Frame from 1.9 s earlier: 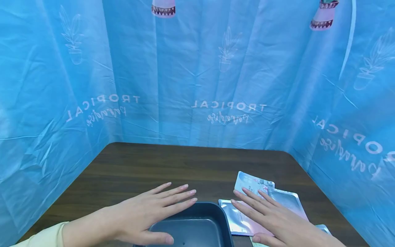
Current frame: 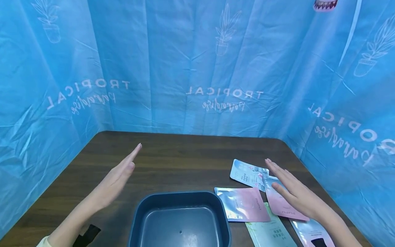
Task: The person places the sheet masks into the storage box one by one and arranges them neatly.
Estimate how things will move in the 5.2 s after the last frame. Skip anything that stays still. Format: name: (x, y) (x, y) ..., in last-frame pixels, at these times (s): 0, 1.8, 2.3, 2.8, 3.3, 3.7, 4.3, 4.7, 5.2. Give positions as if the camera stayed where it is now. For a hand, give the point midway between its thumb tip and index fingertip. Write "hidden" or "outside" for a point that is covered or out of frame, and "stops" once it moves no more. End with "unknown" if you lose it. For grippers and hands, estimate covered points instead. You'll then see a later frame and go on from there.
pink and silver sheet mask packet: (283, 200) hidden (277, 192) (272, 182) (264, 170) (200, 194) (179, 229) (178, 233) (176, 235)
left hand: (138, 154) (149, 195) (151, 192) stops

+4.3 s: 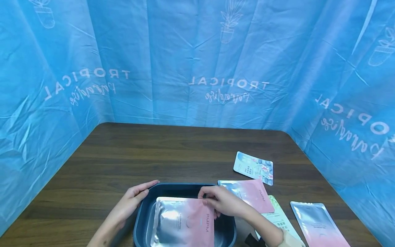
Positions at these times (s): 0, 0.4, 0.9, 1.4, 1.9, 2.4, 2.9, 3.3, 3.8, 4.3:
right hand: (201, 203) (198, 207) (194, 212) (196, 207) (216, 183) (246, 174) (250, 194) (251, 195) (254, 195) (259, 193)

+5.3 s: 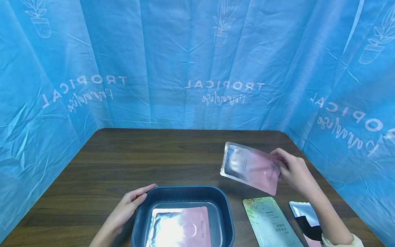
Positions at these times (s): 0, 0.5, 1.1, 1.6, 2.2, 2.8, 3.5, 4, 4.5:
pink and silver sheet mask packet: (251, 168) (200, 191) (183, 220) (182, 225) (181, 230) (185, 234) stops
right hand: (273, 161) (223, 179) (200, 203) (200, 212) (201, 211) (239, 189) (262, 213) (264, 214) (266, 209)

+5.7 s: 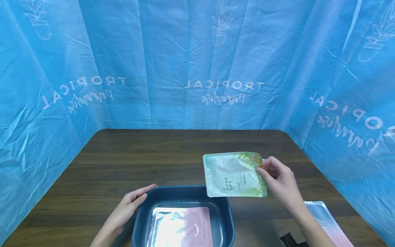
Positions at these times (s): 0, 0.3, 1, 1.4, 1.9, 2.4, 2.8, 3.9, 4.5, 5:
green floral sheet mask packet: (235, 175) (205, 194) (184, 219) (183, 230) stops
right hand: (259, 171) (228, 187) (205, 210) (204, 223) (205, 225) (205, 210) (233, 174) (257, 168) (257, 168) (265, 167)

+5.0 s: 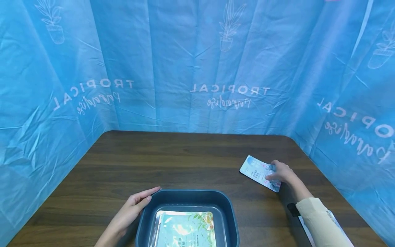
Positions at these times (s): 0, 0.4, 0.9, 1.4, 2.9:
blue floral sheet mask packet: (260, 173) (261, 171) (245, 165) (212, 186) (183, 233)
right hand: (271, 172) (279, 168) (265, 159) (232, 174) (198, 217)

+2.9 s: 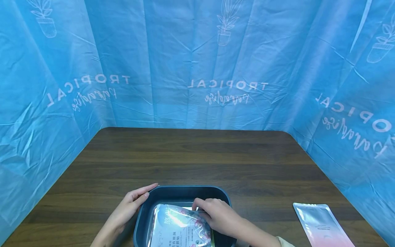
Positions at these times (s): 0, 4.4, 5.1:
pink and silver sheet mask packet: (323, 229) hidden (194, 206)

